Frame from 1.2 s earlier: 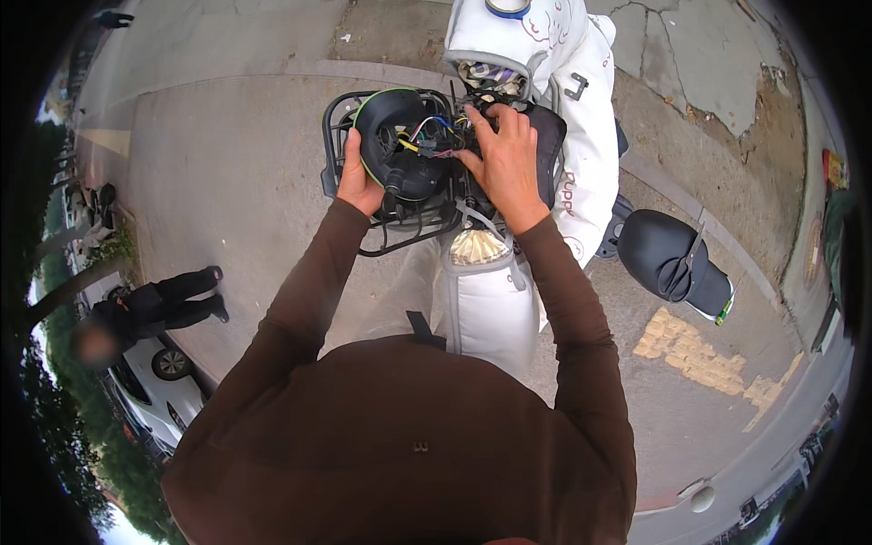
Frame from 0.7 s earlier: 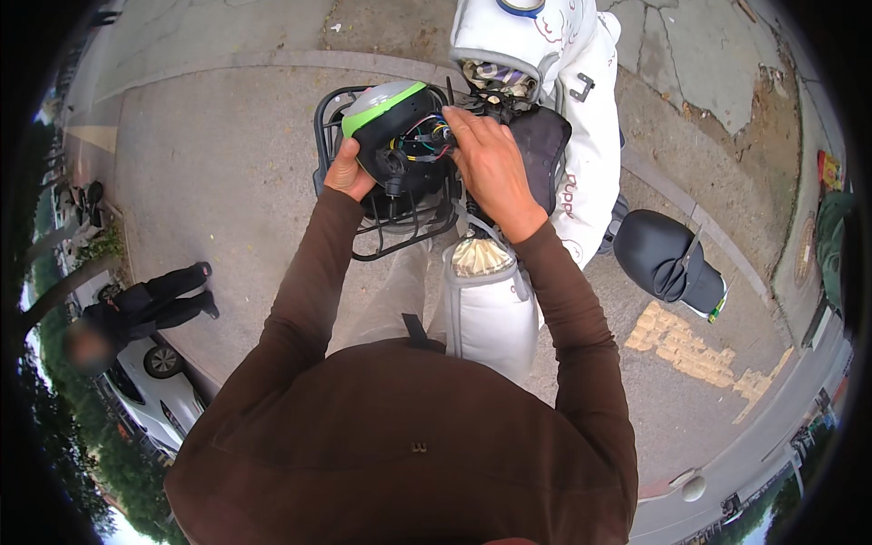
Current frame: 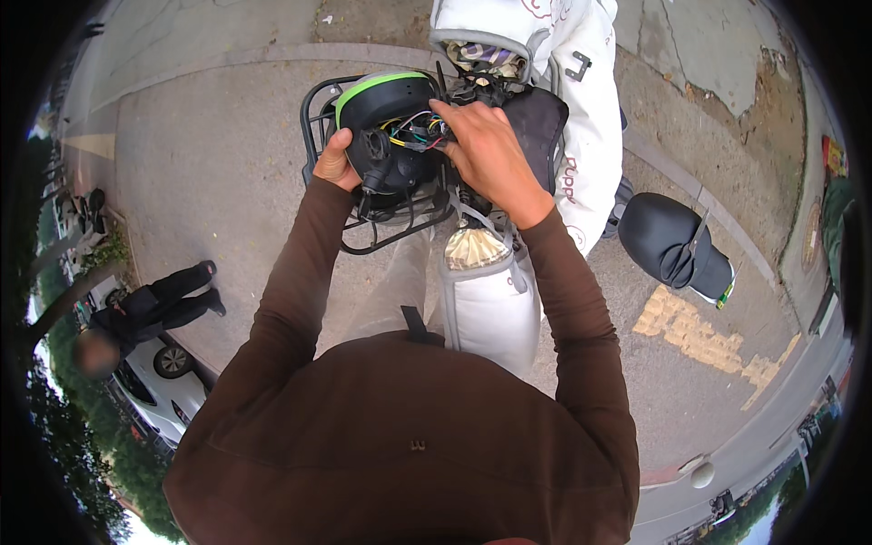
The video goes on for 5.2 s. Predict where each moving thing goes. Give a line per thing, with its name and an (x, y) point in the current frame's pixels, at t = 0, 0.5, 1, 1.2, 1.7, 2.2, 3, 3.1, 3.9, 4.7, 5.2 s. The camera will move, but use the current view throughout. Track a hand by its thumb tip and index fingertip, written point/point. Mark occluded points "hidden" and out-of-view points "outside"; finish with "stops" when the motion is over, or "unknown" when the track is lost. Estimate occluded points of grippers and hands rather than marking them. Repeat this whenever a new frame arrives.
black headlight with green rim and wires: (390, 129) (388, 118) (391, 121) (389, 115) (387, 117) (395, 113) (388, 112) (388, 112) (391, 109) (394, 102) (393, 111)
left hand: (345, 133)/(373, 100) (351, 123)/(379, 97) (362, 111)/(391, 101) (357, 107)/(388, 98) (355, 116)/(386, 102) (363, 96)/(399, 95) (354, 101)/(389, 96) (355, 101)/(389, 96) (364, 90)/(395, 91) (385, 124)/(397, 89) (380, 88)/(390, 86)
right hand: (452, 145)/(439, 109) (447, 138)/(439, 105) (433, 128)/(427, 92) (423, 140)/(424, 105) (420, 133)/(421, 124) (422, 130)/(419, 109) (415, 138)/(415, 124) (414, 137)/(416, 126) (414, 125)/(417, 119) (432, 122)/(427, 110) (428, 124)/(429, 110)

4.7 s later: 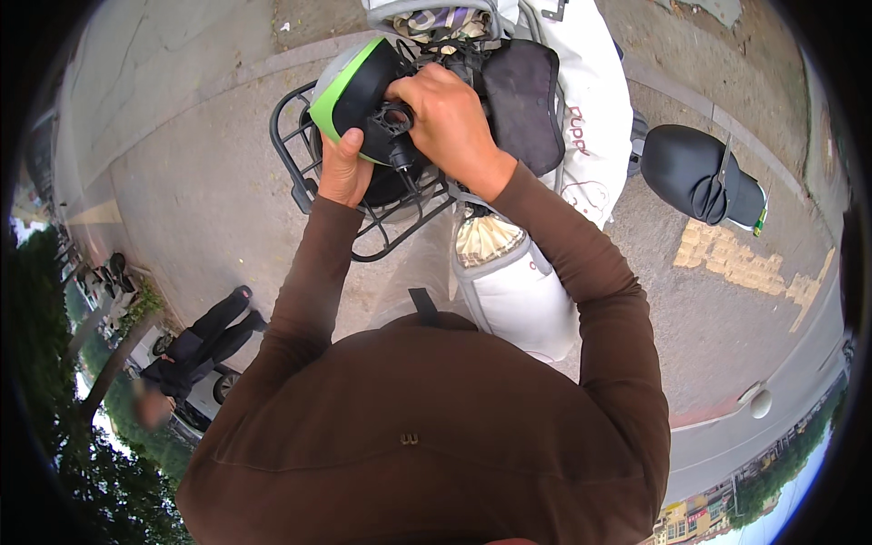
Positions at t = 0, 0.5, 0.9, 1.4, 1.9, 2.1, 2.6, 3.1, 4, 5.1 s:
black headlight with green rim and wires: (360, 99) (364, 106) (374, 111) (369, 113) (362, 109) (359, 115) (362, 147) (366, 146) (358, 147) (359, 129)
left hand: (354, 128)/(361, 82) (339, 89)/(355, 81) (359, 100)/(370, 75) (365, 112)/(370, 78) (360, 132)/(350, 69) (356, 132)/(356, 74) (393, 116)/(384, 126) (381, 114)/(397, 96) (382, 124)/(413, 95) (389, 104)/(409, 87)
right hand: (407, 107)/(398, 98) (403, 112)/(399, 97) (438, 164)/(429, 152) (424, 122)/(422, 116) (407, 109)/(400, 116) (400, 113)/(396, 121) (396, 136)/(401, 135) (396, 144)/(402, 146) (402, 144)/(407, 138) (403, 162)/(404, 125)

